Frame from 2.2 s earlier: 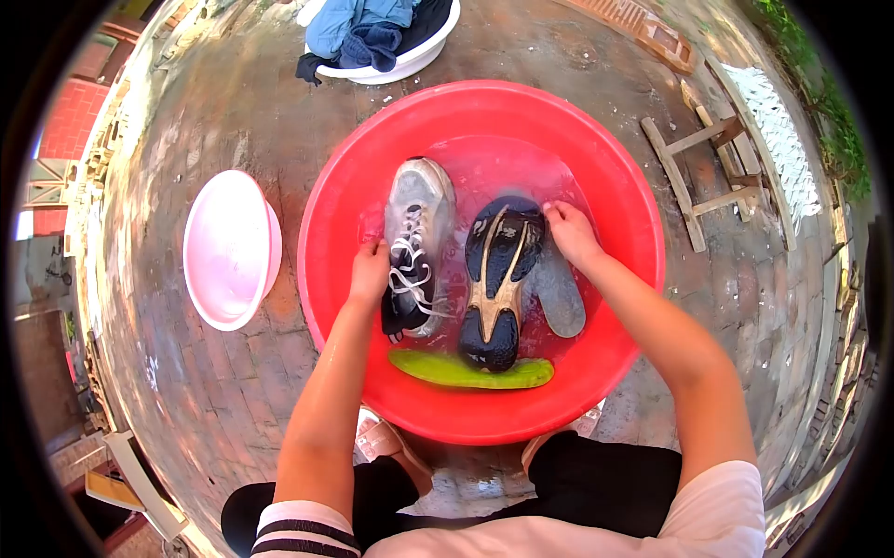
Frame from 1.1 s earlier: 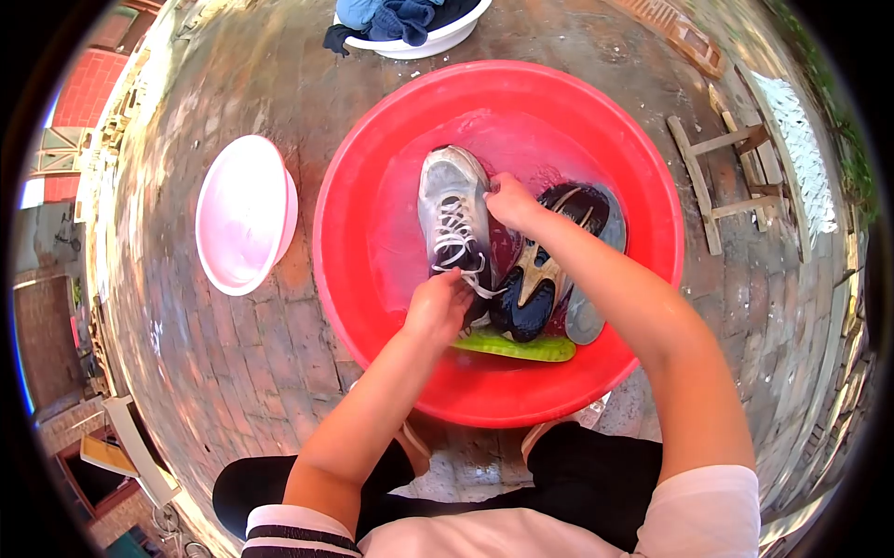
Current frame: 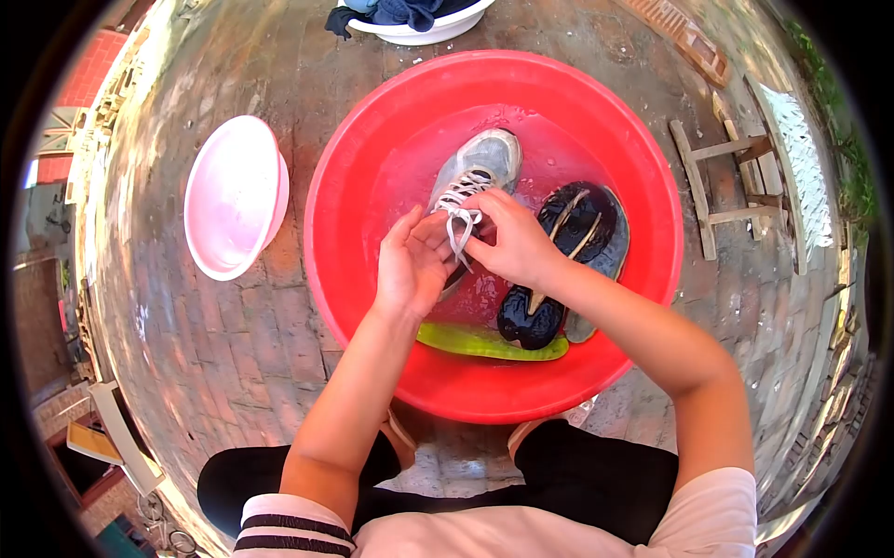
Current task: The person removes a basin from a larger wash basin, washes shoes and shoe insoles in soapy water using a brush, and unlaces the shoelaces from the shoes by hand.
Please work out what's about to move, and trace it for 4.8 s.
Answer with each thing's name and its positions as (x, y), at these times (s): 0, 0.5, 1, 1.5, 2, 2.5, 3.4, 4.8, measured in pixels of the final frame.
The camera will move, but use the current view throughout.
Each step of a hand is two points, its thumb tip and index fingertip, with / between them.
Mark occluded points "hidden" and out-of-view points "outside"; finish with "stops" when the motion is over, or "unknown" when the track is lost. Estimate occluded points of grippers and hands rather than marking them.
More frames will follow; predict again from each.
grey and white laced sneaker: (468, 199) (476, 196) (466, 188) (474, 193) (479, 192) (483, 182) (487, 183) (489, 190)
left hand: (416, 211)/(447, 213) (432, 211)/(457, 213) (433, 204)/(443, 198) (451, 221)/(459, 214) (372, 174)/(449, 201) (391, 189)/(463, 202) (405, 184)/(460, 197) (453, 218)/(476, 209)
right hand: (467, 235)/(464, 212) (511, 175)/(492, 187) (638, 147)/(624, 173) (486, 234)/(496, 229) (496, 304)/(509, 281) (483, 226)/(487, 216) (490, 233)/(501, 226) (499, 231)/(504, 226)

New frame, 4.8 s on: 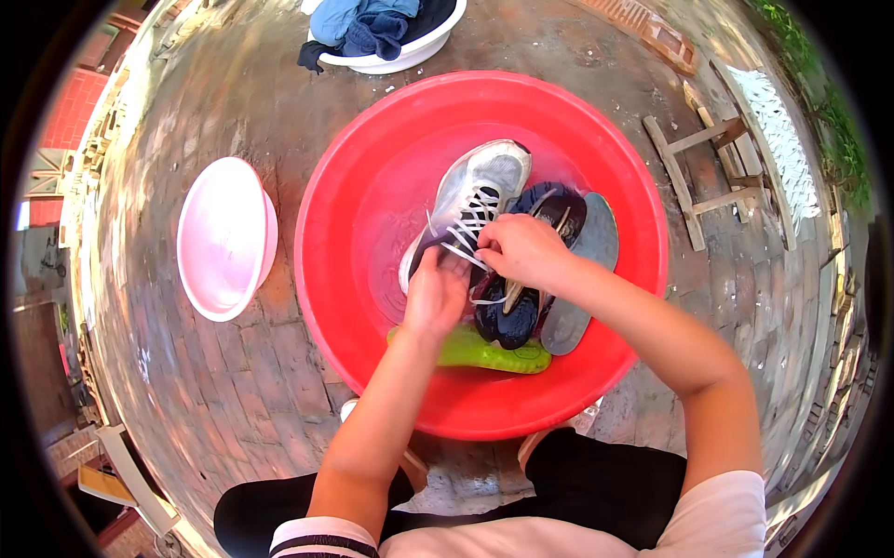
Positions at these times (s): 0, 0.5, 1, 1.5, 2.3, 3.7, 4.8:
grey and white laced sneaker: (468, 212) (460, 221) (471, 226) (458, 242) (465, 215) (445, 232) (460, 230)
left hand: (436, 243)/(457, 231) (436, 250)/(456, 239) (428, 257)/(450, 249) (439, 256)/(458, 247) (428, 253)/(453, 242) (434, 251)/(457, 239) (442, 258)/(466, 244)
right hand: (482, 251)/(487, 246) (468, 210)/(465, 216) (480, 279)/(484, 278) (410, 137)/(399, 148) (472, 241)/(474, 250) (469, 212)/(465, 210) (465, 281)/(473, 275)

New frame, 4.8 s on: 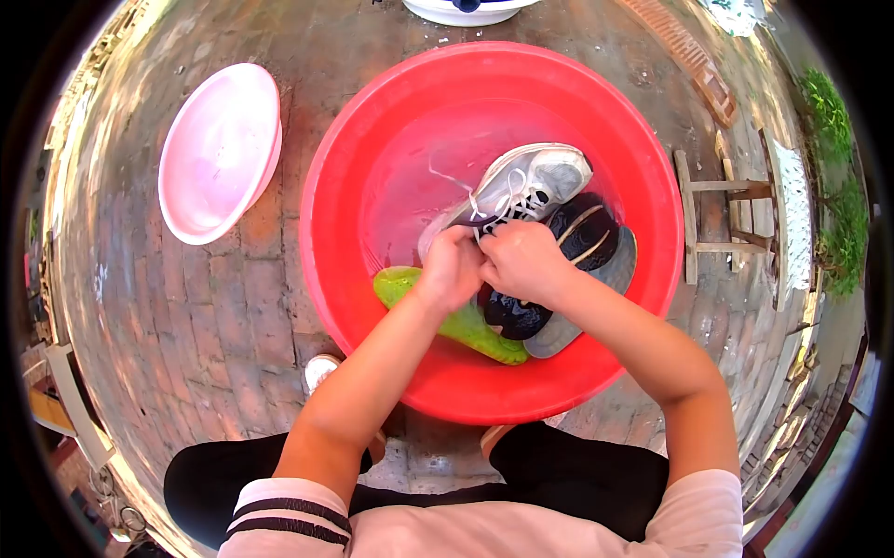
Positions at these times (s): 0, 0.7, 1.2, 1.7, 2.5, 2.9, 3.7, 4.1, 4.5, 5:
grey and white laced sneaker: (503, 202) (499, 197) (496, 191) (498, 187) (499, 183) (498, 183) (499, 182) (493, 186) (518, 187) (521, 184)
left hand: (475, 226)/(502, 219) (478, 220)/(497, 219) (486, 240)/(483, 229) (484, 218)/(482, 210) (479, 212)/(475, 201) (481, 211)/(477, 201) (481, 201)/(472, 205) (489, 212)/(479, 214) (485, 214)/(478, 216) (463, 205)/(463, 206)
right hand: (496, 257)/(504, 252) (485, 239)/(498, 238) (498, 241)/(509, 242) (490, 224)/(487, 232) (489, 214)/(489, 222) (498, 220)/(495, 224) (498, 222)/(500, 231) (500, 230)/(502, 231) (502, 235)/(506, 235) (496, 229)/(499, 233)

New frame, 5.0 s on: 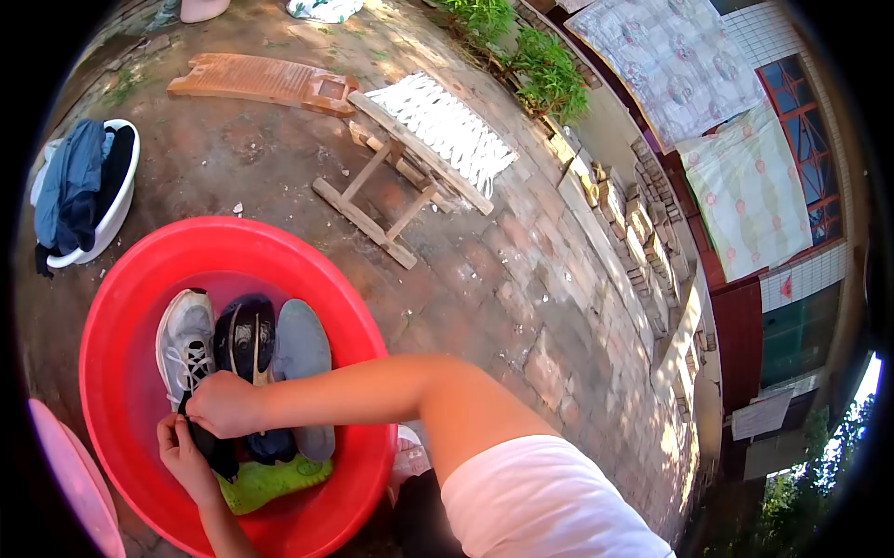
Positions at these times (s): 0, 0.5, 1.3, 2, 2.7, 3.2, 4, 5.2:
grey and white laced sneaker: (193, 370) (190, 369) (174, 386) (167, 399) (179, 388) (181, 390) (187, 395) (179, 404)
left hand: (180, 419)/(182, 419) (192, 422)/(191, 412) (188, 423)/(184, 422) (181, 432)/(174, 422) (187, 419)/(186, 414) (191, 424)/(190, 416) (220, 407)/(213, 404) (211, 429)/(201, 421)
right hand: (202, 422)/(209, 420) (194, 408)/(214, 416) (200, 415)/(203, 420) (195, 409)/(198, 410) (197, 409)/(200, 409) (210, 415)/(210, 411) (207, 388)/(210, 395) (209, 414)/(211, 418)

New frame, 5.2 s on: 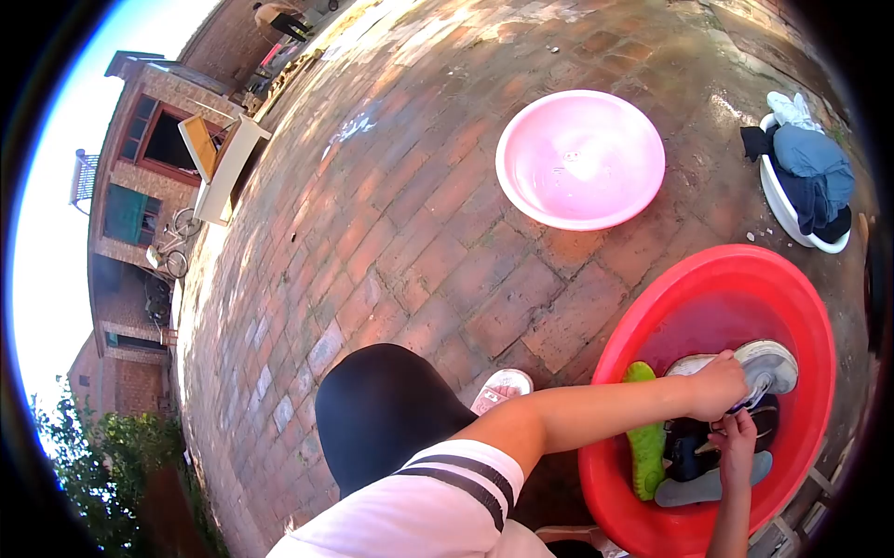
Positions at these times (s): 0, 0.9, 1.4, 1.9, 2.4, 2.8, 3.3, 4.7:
left hand: (719, 412)/(725, 402) (734, 390)/(733, 386) (735, 389)/(733, 382) (736, 384)/(735, 377) (732, 388)/(730, 383) (732, 394)/(729, 389) (734, 390)/(732, 382) (736, 385)/(743, 383)
right hand: (729, 412)/(725, 411) (734, 396)/(732, 403) (738, 392)/(733, 401) (740, 391)/(733, 395) (734, 396)/(728, 401) (733, 400)/(727, 406) (742, 391)/(735, 392) (737, 397)/(733, 397)

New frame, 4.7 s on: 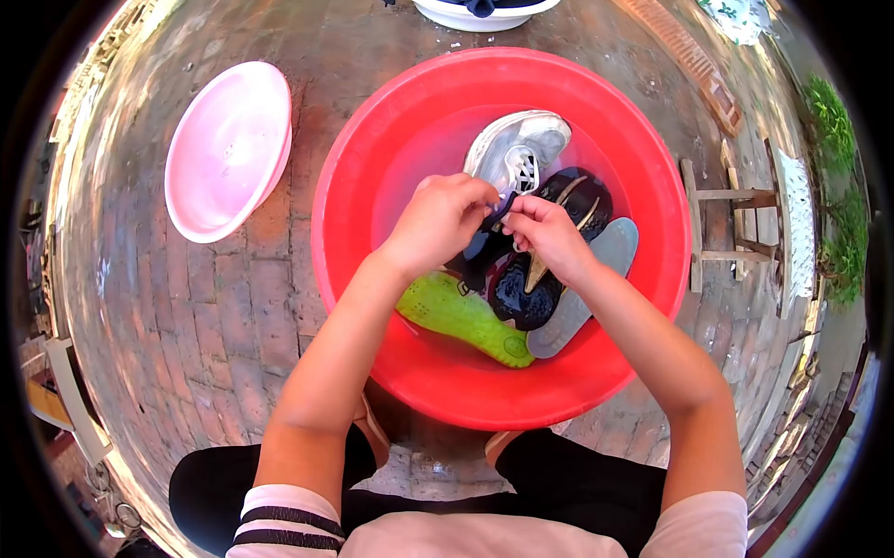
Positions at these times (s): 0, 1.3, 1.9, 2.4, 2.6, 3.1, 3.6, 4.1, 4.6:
grey and white laced sneaker: (503, 181) (504, 182) (506, 183) (511, 184) (506, 186) (497, 186) (491, 189) (476, 197) (476, 192)
left hand: (484, 210)/(491, 200) (488, 216)/(490, 211) (489, 212)/(490, 205) (477, 213)/(478, 196) (462, 202)/(462, 186) (498, 258)/(495, 242) (488, 253)/(491, 247) (481, 253)/(478, 243) (484, 261)/(492, 250)
right hand: (505, 216)/(500, 220) (507, 220)/(502, 223) (505, 216)/(498, 222) (500, 230)/(495, 232) (517, 278)/(527, 283) (518, 221)/(524, 213) (510, 226)/(512, 227) (524, 187)/(517, 187) (492, 212)/(494, 216)

